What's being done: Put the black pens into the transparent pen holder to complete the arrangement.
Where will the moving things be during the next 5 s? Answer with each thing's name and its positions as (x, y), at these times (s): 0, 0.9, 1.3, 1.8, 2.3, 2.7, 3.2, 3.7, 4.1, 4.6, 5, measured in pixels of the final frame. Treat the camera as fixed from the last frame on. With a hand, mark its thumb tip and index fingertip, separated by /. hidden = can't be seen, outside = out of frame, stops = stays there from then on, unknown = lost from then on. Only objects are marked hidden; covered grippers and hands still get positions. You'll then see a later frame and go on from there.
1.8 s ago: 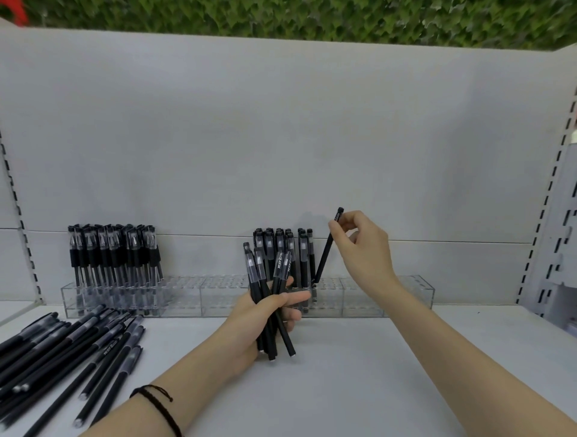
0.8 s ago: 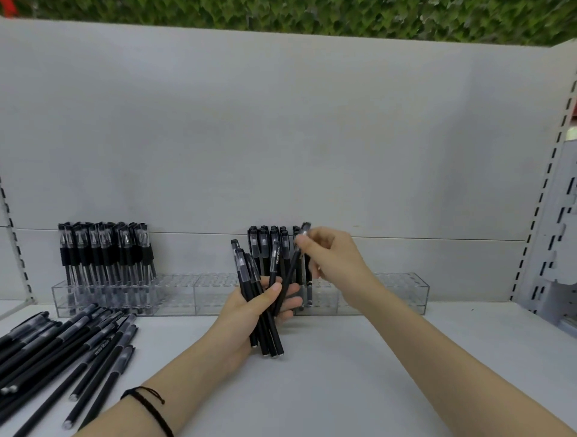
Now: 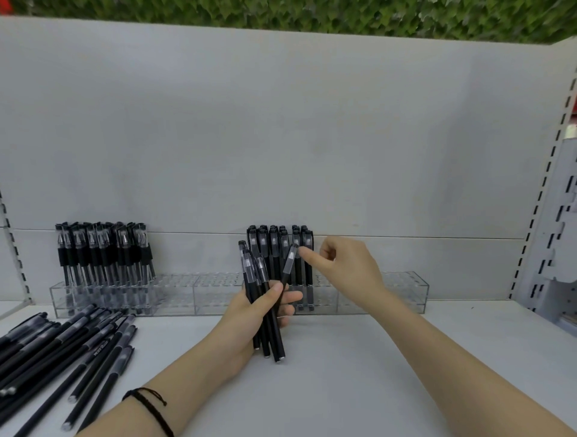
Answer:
black pen: (281, 288) (336, 234) (325, 256) (317, 262) (317, 262) (317, 262) hidden hidden hidden hidden hidden
black pen: hidden hidden hidden hidden (284, 289) (337, 242) (321, 264) hidden hidden hidden hidden
black pen: hidden hidden hidden hidden hidden hidden (278, 304) (277, 296) (301, 252) (328, 248) (321, 269)
left hand: (282, 283)/(289, 286) (275, 283)/(285, 285) (282, 283)/(285, 294) (285, 285)/(287, 291) (283, 275)/(294, 276) (279, 276)/(284, 287) (282, 285)/(283, 292) (279, 277)/(285, 280) (276, 277)/(289, 280) (275, 276)/(281, 291) (285, 281)/(298, 278)
right hand: (299, 246)/(322, 264) (341, 209)/(339, 219) (324, 232)/(334, 225) (330, 245)/(329, 241) (287, 246)/(289, 260) (349, 211)/(343, 215) (317, 239)/(322, 251) (278, 255)/(288, 266) (315, 217)/(315, 222) (329, 220)/(332, 222) (303, 236)/(317, 257)

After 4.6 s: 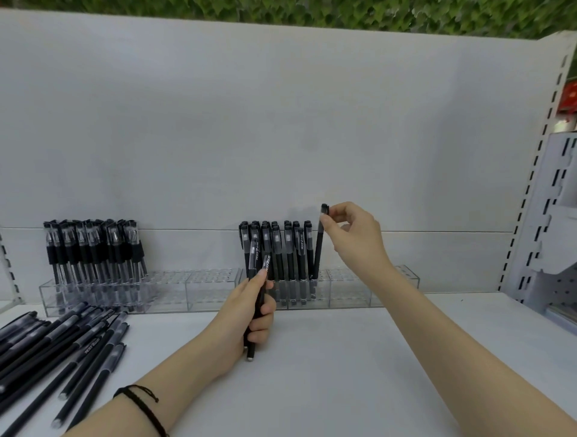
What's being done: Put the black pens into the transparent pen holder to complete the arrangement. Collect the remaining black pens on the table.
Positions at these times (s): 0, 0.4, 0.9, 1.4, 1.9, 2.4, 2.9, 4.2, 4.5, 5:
black pen: (320, 243) (313, 264) hidden hidden hidden hidden hidden hidden hidden hidden
black pen: hidden (271, 291) (313, 234) (332, 237) (322, 257) (320, 260) (320, 260) hidden hidden hidden
black pen: hidden hidden (255, 299) (259, 303) (262, 304) (268, 293) (327, 228) (322, 257) stops
left hand: (267, 271)/(273, 286) (276, 276)/(290, 273) (265, 268)/(282, 290) (265, 283)/(278, 290) (268, 283)/(281, 290) (274, 272)/(287, 275) (288, 299)/(282, 300) (126, 331)/(117, 318) (77, 323)/(61, 318) (71, 298)/(84, 300)
right hand: (321, 215)/(324, 217) (294, 231)/(308, 252) (325, 202)/(318, 211) (338, 210)/(337, 217) (321, 225)/(322, 216) (278, 238)/(286, 259) (341, 194)/(333, 204) (187, 321)/(194, 299) (107, 327)/(138, 314) (88, 338)/(111, 335)

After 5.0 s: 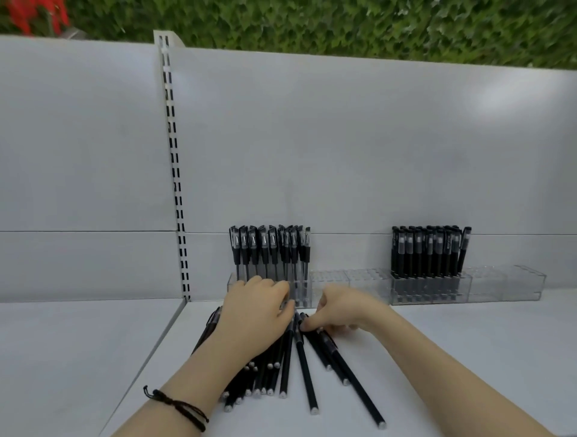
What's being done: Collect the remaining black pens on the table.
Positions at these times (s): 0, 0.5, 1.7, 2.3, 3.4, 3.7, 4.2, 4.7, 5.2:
black pen: (316, 342) (302, 286) (274, 285) hidden hidden hidden hidden hidden hidden
black pen: (352, 378) (352, 378) (278, 287) hidden hidden hidden hidden hidden hidden
bunch of black pens: hidden hidden (274, 287) (268, 283) (268, 285) (268, 293) (285, 302) (273, 278) (259, 277)
few black pens: hidden hidden (307, 356) (310, 359) (342, 326) (326, 293) (305, 284) (289, 269) hidden
left hand: (294, 291)/(284, 294) (306, 290)/(300, 301) (278, 269)/(292, 275) (271, 265)/(285, 271) (272, 266)/(286, 275) (274, 273)/(284, 283) (293, 278)/(307, 291) (284, 267)/(286, 274) (269, 265)/(276, 271)
right hand: (299, 326)/(323, 322) (300, 268)/(302, 274) (300, 265)/(304, 272) (288, 324)/(303, 319) (308, 320)/(319, 309) (302, 275)/(306, 278) (298, 261)/(303, 261) (302, 250)/(303, 262) (283, 314)/(303, 318)

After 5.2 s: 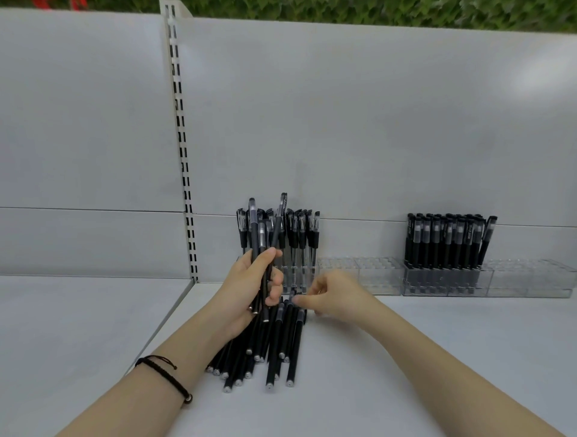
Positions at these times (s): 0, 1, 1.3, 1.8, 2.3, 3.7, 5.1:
bunch of black pens: (264, 261) (268, 271) (268, 271) (265, 273) (275, 277) (270, 269) (253, 263)
pair of black pens: (293, 342) (353, 329) (353, 328) (348, 310) (324, 268) hidden hidden
left hand: (275, 250)/(283, 255) (286, 252)/(284, 261) (287, 253)/(283, 264) (284, 257)/(279, 272) (296, 260)/(294, 268) (295, 260)/(291, 270) (278, 241)/(267, 256)
right hand: (288, 299)/(309, 305) (312, 319)/(319, 302) (312, 320)/(319, 305) (314, 301)/(323, 295) (311, 247)/(309, 250) (317, 257)/(321, 263) (276, 320)/(305, 312)

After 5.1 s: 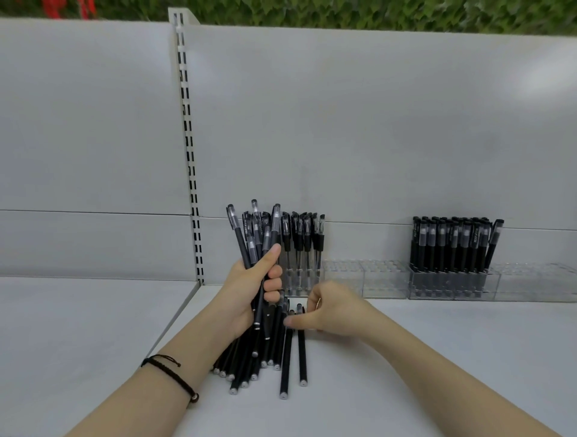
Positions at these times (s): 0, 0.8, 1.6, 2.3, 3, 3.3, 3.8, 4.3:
bunch of black pens: (259, 266) (263, 275) (283, 279) (258, 267) (261, 270) (264, 270) (272, 274) (285, 277)
pair of black pens: (295, 350) (348, 331) (304, 273) hidden hidden hidden hidden hidden
pair of black pens: hidden hidden hidden (288, 334) (303, 330) (329, 326) (302, 271) (301, 277)
left hand: (284, 244)/(273, 259) (290, 252)/(288, 260) (318, 275)/(313, 278) (288, 253)/(281, 256) (293, 256)/(283, 267) (292, 253)/(289, 269) (298, 257)/(304, 265) (298, 255)/(315, 276)
right hand: (282, 323)/(310, 315) (321, 319)/(330, 311) (304, 247)/(308, 252) (282, 325)/(299, 307) (289, 326)/(302, 303) (311, 325)/(315, 315) (295, 265)/(298, 259) (294, 258)/(302, 258)

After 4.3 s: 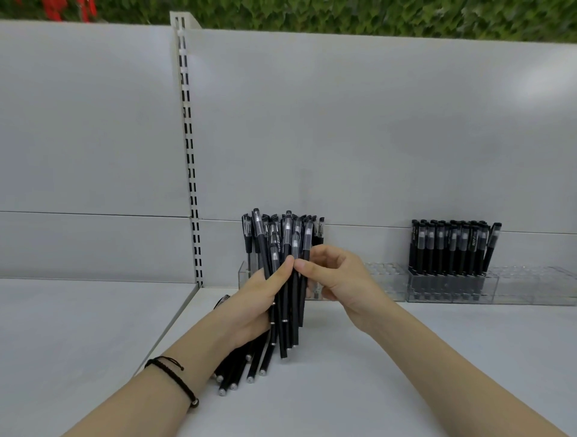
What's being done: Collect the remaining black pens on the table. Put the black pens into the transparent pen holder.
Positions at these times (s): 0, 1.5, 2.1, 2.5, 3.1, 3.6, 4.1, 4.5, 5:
bunch of black pens: (284, 279) (322, 284) (319, 288) (316, 278) (404, 249) (482, 239) (464, 258) (463, 263) (477, 269)
black pen: hidden hidden hidden hidden (438, 255) (517, 220) (506, 240) (490, 259) hidden
black pen: hidden hidden hidden hidden hidden hidden (483, 243) (482, 246) (509, 254)
left hand: (297, 257)/(315, 278) (346, 313)/(341, 294) (346, 308)/(338, 292) (341, 291)/(327, 284) (438, 251)/(433, 245) (513, 238)/(506, 232) (486, 259)/(482, 252) (483, 260)/(481, 253) (502, 268)/(497, 261)
right hand: (293, 260)/(301, 261) (311, 246)/(325, 223) (318, 249)/(320, 227) (345, 228)/(343, 230) (432, 235)/(435, 254) (518, 210)/(512, 223) (504, 236)/(503, 245) (484, 261)/(491, 265) (511, 236)/(509, 246)

